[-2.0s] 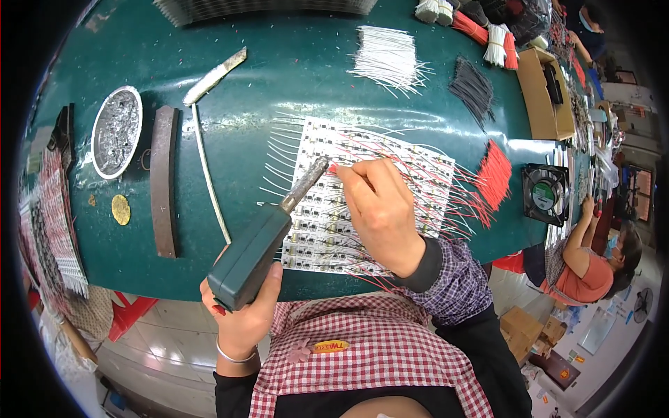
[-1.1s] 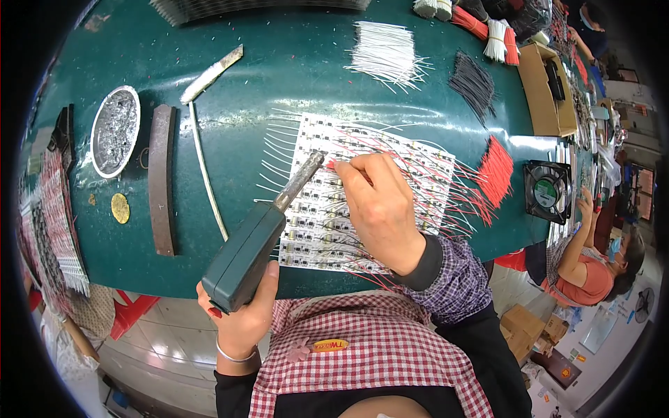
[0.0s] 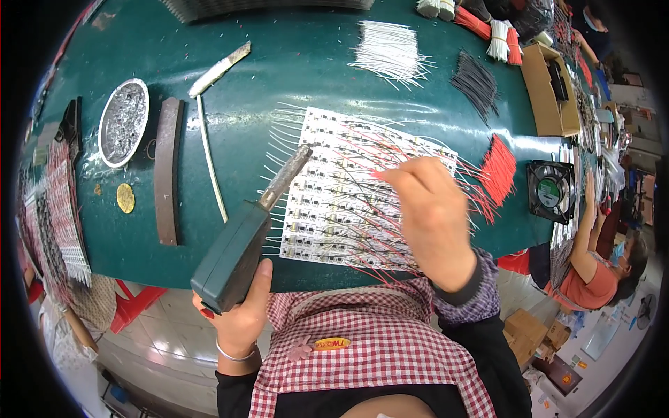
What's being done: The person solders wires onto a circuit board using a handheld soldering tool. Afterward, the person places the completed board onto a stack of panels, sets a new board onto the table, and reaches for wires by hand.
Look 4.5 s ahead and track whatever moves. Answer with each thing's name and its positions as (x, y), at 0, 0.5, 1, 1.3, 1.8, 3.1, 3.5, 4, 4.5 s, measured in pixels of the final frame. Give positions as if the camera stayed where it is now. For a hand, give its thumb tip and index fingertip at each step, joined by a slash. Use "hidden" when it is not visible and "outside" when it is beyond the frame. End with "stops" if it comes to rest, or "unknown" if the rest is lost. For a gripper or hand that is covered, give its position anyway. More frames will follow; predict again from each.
green soldering gun: (241, 240) (247, 247) (261, 245) (261, 245) (253, 249) (256, 261) (247, 263) (247, 270) (260, 271)
small bunch of red wires: (380, 176) (338, 172) (339, 175) (338, 175) (339, 174) hidden (343, 189) (333, 197) (332, 195)
left hand: (265, 266)/(241, 242) (270, 267)/(249, 253) (278, 268)/(262, 257) (278, 268)/(263, 256) (273, 272)/(258, 259) (274, 283)/(261, 271) (270, 282)/(254, 268) (268, 289)/(251, 276) (273, 292)/(260, 280)
right hand: (405, 194)/(393, 173) (360, 188)/(347, 172) stops

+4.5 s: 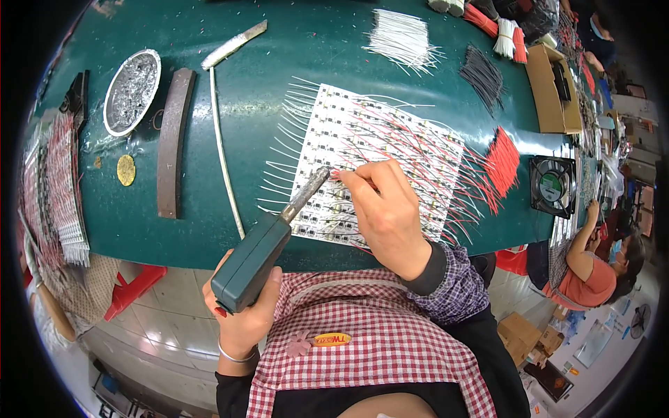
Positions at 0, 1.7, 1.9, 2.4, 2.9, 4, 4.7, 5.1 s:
green soldering gun: (261, 250) (263, 256) (264, 256) (218, 267) (213, 274) (257, 268) (265, 267) (255, 274)
small bunch of red wires: (340, 173) (352, 172) (355, 172) (456, 160) (467, 161) (335, 191) stops
left hand: (274, 273)/(261, 259) (278, 278)/(254, 256) (280, 287)/(260, 271) (241, 291)/(217, 278) (240, 301)/(223, 286) (278, 287)/(266, 279) (280, 287)/(270, 275) (275, 289)/(264, 278)
right hand: (356, 189)/(344, 175) (366, 187)/(353, 170) (370, 177)/(358, 171) (461, 164)/(455, 159) (473, 173)/(466, 164) (353, 198)/(344, 188) stops

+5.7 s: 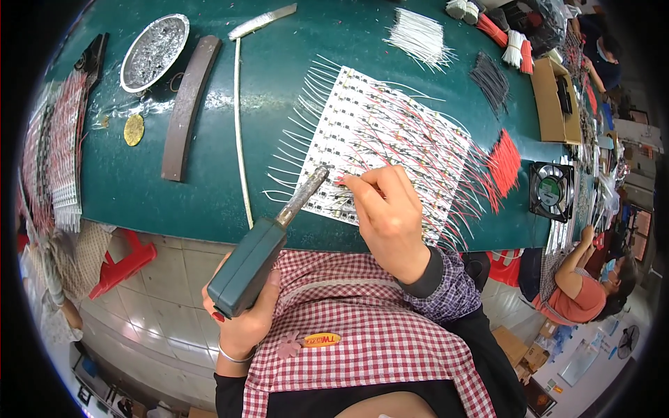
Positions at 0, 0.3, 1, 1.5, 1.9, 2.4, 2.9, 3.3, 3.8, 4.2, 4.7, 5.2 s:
green soldering gun: (257, 254) (265, 253) (253, 259) (253, 264) (259, 267) (263, 264) (265, 265) (263, 265) (261, 266) (253, 269) (255, 274) (251, 274)
small bunch of red wires: (343, 180) (343, 180) (345, 181) (338, 192) (338, 192) (337, 191) (337, 190) (337, 190) (337, 191) (342, 194) (332, 204) (332, 203)
left hand: (273, 273)/(261, 258) (275, 274)/(266, 262) (273, 278)/(261, 265) (269, 283)/(258, 270) (272, 288)/(263, 276) (273, 286)/(266, 275) (273, 286)/(266, 276) (273, 286)/(266, 277) (271, 287)/(262, 276) (268, 289)/(257, 276) (270, 293)/(258, 281) (268, 295)/(254, 280)
right hand: (358, 192)/(350, 179) (361, 194)/(352, 180) (361, 193)/(353, 179) (353, 201)/(344, 191) stops

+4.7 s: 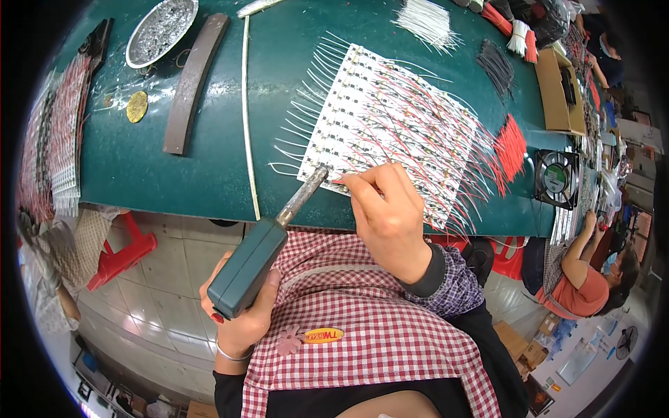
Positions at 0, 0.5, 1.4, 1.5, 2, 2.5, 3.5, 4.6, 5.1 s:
green soldering gun: (257, 254) (252, 255) (266, 253) (266, 253) (255, 258) (252, 261) (258, 265) (186, 265) (151, 275)
small bunch of red wires: (340, 181) (339, 180) (340, 179) (340, 180) (340, 180) (337, 189) hidden (381, 152) (296, 51)
left hand: (272, 274)/(260, 261) (270, 277)/(256, 261) (276, 275)/(267, 263) (277, 274)/(269, 264) (272, 278)/(258, 261) (270, 278)/(256, 264) (273, 287)/(263, 275) (220, 273)/(191, 261) (179, 275)/(154, 263)

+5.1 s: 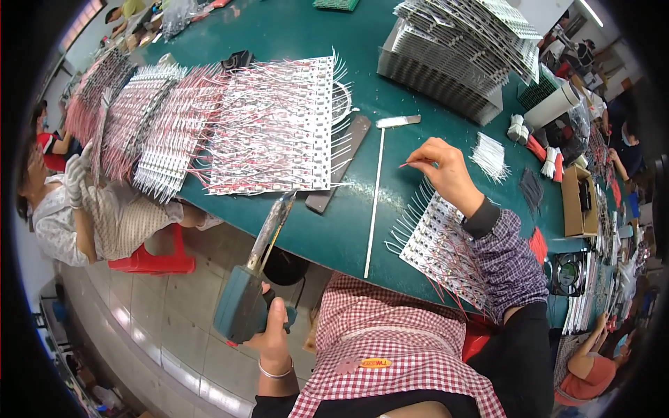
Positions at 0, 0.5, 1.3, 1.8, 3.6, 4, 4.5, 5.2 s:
green soldering gun: (247, 289) (251, 269) (244, 264) (220, 289) (182, 320) (202, 308) (212, 262) (217, 260)
small bunch of red wires: (408, 164) (476, 160) (527, 232) hidden hidden hidden hidden hidden
wired circuit board panel with yellow components: (272, 127) (272, 127) (272, 127) (272, 127) (413, 206) (405, 216) stops
left hand: (276, 298)/(255, 281) (277, 282)/(259, 262) (274, 272)/(263, 254) (256, 289)/(223, 271) (214, 309)/(195, 294) (240, 302)/(215, 290) (251, 269)/(233, 256) (256, 267)/(238, 255)
right hand: (416, 166)/(416, 161) (482, 162)/(481, 158) (531, 234)/(532, 231) (363, 215)/(357, 188) (456, 112)/(450, 124) (449, 124)/(449, 124) (547, 199)/(548, 200) (538, 216)/(540, 214)

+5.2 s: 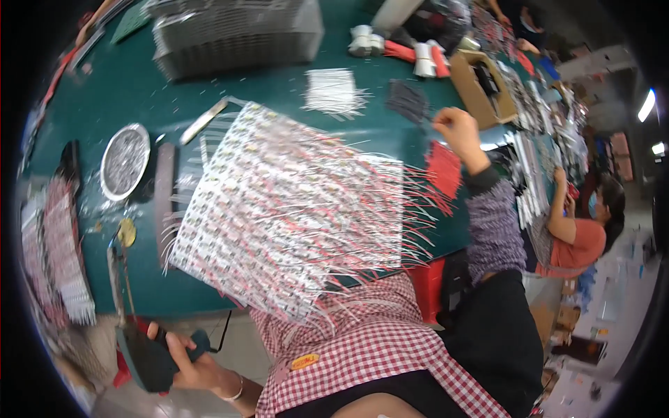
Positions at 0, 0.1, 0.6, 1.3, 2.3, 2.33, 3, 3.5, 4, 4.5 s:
green soldering gun: (143, 345) (146, 339) (154, 342) (155, 341) (146, 337) (147, 341) (154, 345) (154, 343) (151, 338) (163, 341)
thin black wire: hidden hidden hidden hidden hidden hidden hidden hidden (420, 107) (200, 245)
left hand: (170, 333)/(154, 330) (171, 329)/(152, 325) (182, 332)/(155, 324) (183, 330)/(153, 323) (171, 326)/(155, 319) (171, 328)/(155, 322) (180, 334)/(152, 330) (179, 331)/(151, 329) (176, 327)/(152, 324) (188, 335)/(161, 329)
right hand: (436, 126)/(438, 122) (442, 132)/(444, 129) (408, 122)/(410, 114) (401, 113)/(403, 108) (407, 120)/(410, 116) (404, 119)/(407, 115) (415, 111)/(418, 110) (420, 110)/(419, 108) (424, 104)/(426, 102) (213, 241)/(210, 235)

